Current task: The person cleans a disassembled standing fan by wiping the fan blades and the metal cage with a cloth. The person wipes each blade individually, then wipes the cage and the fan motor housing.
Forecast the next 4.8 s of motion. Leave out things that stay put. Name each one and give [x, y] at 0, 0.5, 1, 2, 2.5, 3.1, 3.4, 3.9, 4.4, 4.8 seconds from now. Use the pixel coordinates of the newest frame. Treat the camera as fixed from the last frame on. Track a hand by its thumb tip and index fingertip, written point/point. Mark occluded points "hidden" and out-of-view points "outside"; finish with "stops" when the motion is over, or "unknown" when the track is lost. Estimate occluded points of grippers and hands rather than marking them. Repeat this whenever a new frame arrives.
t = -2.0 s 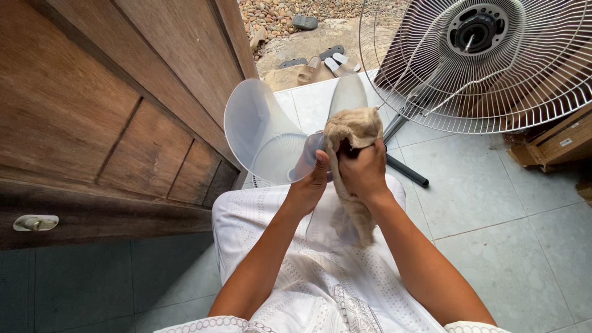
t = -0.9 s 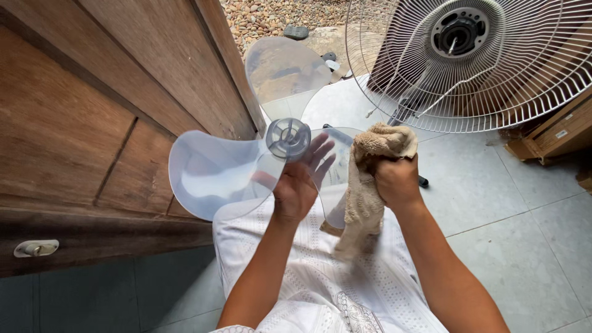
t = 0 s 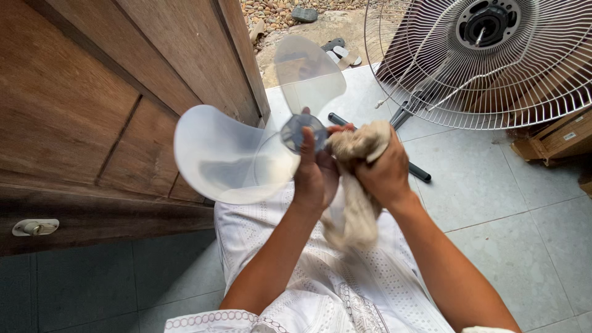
translucent three-blade fan propeller: [302, 136] [306, 138] [305, 140] [280, 126] [279, 127] [301, 141] [299, 139] [269, 128] [295, 136] [301, 130]
beige cloth: [356, 178] [347, 179] [340, 183] [340, 180] [338, 181] [344, 191] [334, 185] [327, 183] [343, 182] [325, 205]
left hand: [302, 133]/[308, 109] [305, 140]/[318, 121] [308, 141]/[313, 117] [270, 126]/[287, 101] [266, 127]/[286, 101] [297, 145]/[312, 118] [294, 138]/[309, 116] [258, 130]/[274, 105] [292, 142]/[303, 111] [298, 132]/[323, 126]
right hand: [343, 155]/[368, 131] [331, 161]/[350, 143] [320, 175]/[336, 141] [321, 205]/[368, 141] [319, 202]/[364, 139] [325, 158]/[347, 140] [313, 181]/[338, 139] [308, 197]/[340, 145] [328, 138]/[351, 137] [328, 152]/[344, 163]

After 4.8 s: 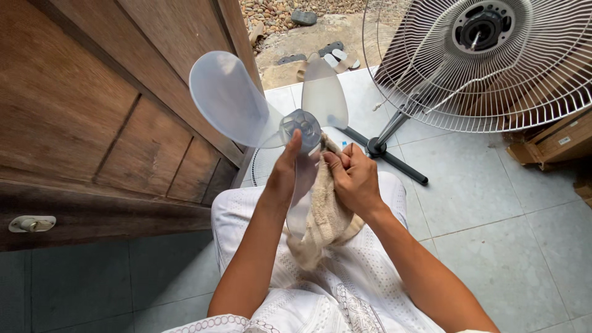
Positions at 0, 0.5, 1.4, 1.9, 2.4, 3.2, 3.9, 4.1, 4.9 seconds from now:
translucent three-blade fan propeller: [299, 131] [295, 158] [284, 151] [289, 163] [279, 159] [289, 160] [297, 159] [304, 162] [299, 152]
beige cloth: [323, 205] [294, 239] [328, 185] [332, 188] [343, 171] [340, 198] [336, 199] [336, 198] [345, 189]
left hand: [295, 134]/[321, 128] [275, 147]/[299, 135] [262, 140]/[292, 133] [268, 153]/[294, 144] [256, 147]/[289, 140] [272, 148]/[299, 143] [279, 142]/[306, 142] [286, 147]/[316, 145] [281, 134]/[309, 135]
right hand: [326, 153]/[342, 164] [294, 203]/[308, 212] [327, 181]/[334, 186] [320, 176]/[328, 182] [369, 143]/[397, 153] [341, 168]/[350, 154] [328, 192]/[345, 161] [323, 184]/[347, 162] [353, 171]/[364, 156]

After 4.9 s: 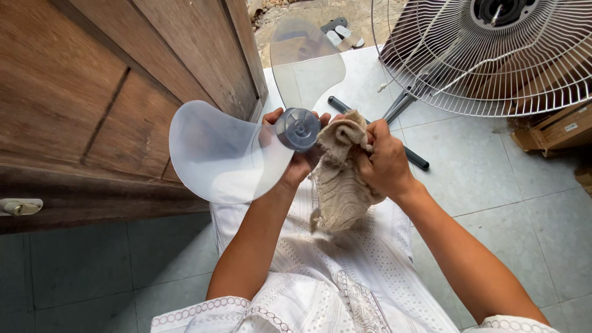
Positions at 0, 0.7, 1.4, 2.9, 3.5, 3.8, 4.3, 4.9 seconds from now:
translucent three-blade fan propeller: [297, 130] [287, 134] [302, 127] [286, 105] [269, 99] [258, 108] [266, 119] [276, 124]
beige cloth: [343, 171] [344, 163] [340, 165] [302, 179] [300, 185] [282, 201] [330, 175] [323, 183]
left hand: [279, 110]/[309, 112] [265, 119]/[295, 113] [266, 127]/[315, 109] [256, 112]/[283, 85] [235, 103]/[280, 91] [233, 115]/[253, 80] [239, 111]/[286, 105] [251, 113]/[295, 112]
right hand: [353, 153]/[365, 137] [351, 139]/[365, 126] [351, 116]/[360, 121] [302, 174]/[327, 145] [324, 171]/[326, 159] [301, 189]/[294, 172] [334, 152]/[343, 140] [304, 162]/[313, 148]

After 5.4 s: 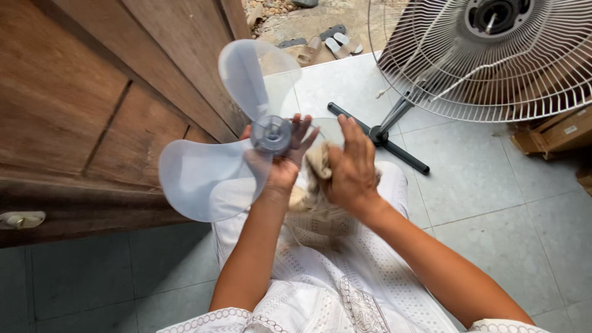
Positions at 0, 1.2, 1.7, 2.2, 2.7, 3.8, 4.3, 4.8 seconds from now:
translucent three-blade fan propeller: [271, 136] [275, 137] [272, 116] [313, 135] [314, 138] [334, 151] [298, 128] [285, 162]
beige cloth: [319, 190] [321, 193] [393, 160] [342, 125] [340, 135] [357, 165] [338, 179] [371, 149]
left hand: [248, 129]/[287, 118] [251, 131]/[297, 127] [277, 123]/[274, 115] [319, 153]/[308, 119] [324, 155]/[317, 115] [338, 170]/[332, 118] [301, 144]/[283, 112] [275, 166]/[277, 144]
right hand: [319, 160]/[331, 150] [310, 150]/[335, 148] [428, 109]/[415, 108] [333, 138]/[340, 129] [321, 155]/[326, 138] [344, 179]/[367, 171] [323, 195]/[329, 179] [409, 105]/[404, 101]

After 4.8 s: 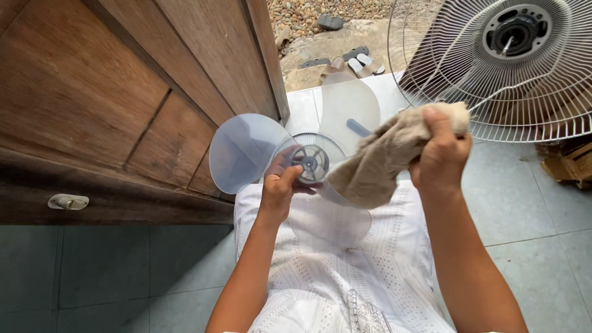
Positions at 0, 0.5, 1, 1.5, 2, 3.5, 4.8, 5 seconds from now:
translucent three-blade fan propeller: [308, 164] [325, 170] [318, 173] [336, 187] [334, 200] [318, 164] [294, 181] [296, 185]
beige cloth: [393, 153] [381, 172] [383, 189] [369, 206] [384, 216] [359, 193] [359, 191] [391, 159]
small red-handled screwdriver: hidden hidden [425, 172] [425, 185] [424, 198] hidden hidden hidden
left hand: [299, 167]/[301, 147] [308, 178]/[327, 157] [296, 172]/[324, 159] [317, 191]/[341, 174] [310, 202]/[340, 187] [293, 172]/[327, 153] [269, 188]/[299, 166] [271, 193]/[303, 167]
right hand: [431, 111]/[426, 107] [399, 149]/[392, 144] [398, 182]/[398, 167] [367, 209]/[374, 203] [396, 210]/[410, 205] [373, 202]/[374, 163] [383, 175]/[379, 178] [425, 150]/[413, 155]

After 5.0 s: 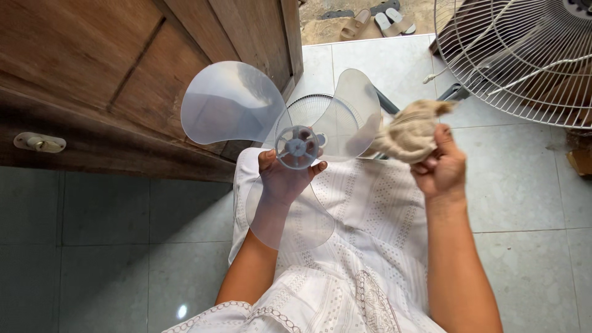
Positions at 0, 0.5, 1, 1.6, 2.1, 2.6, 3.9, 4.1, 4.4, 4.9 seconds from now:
translucent three-blade fan propeller: [298, 148] [313, 153] [317, 147] [335, 140] [345, 146] [331, 140] [331, 146] [329, 147] [310, 139] [334, 158]
beige cloth: [405, 132] [388, 146] [357, 167] [373, 170] [374, 166] [373, 174] [367, 180] [369, 184] [369, 182] [361, 173]
small red-handled screwdriver: hidden hidden hidden [397, 136] [400, 149] [397, 147] [405, 181] [406, 185] [398, 176] [382, 156]
left hand: [270, 153]/[308, 130] [290, 156]/[322, 138] [295, 150]/[324, 130] [311, 138]/[344, 126] [321, 148]/[354, 129] [306, 143]/[338, 127] [299, 150]/[335, 128] [297, 151]/[336, 130] [281, 150]/[322, 122] [315, 167]/[346, 135]
right hand: [444, 125]/[430, 130] [389, 127]/[389, 118] [365, 147]/[373, 117] [393, 134]/[386, 129] [372, 136]/[383, 133] [390, 147]/[390, 125] [382, 181]/[376, 174] [396, 177]/[395, 171] [405, 182]/[404, 178] [374, 161]/[370, 150]

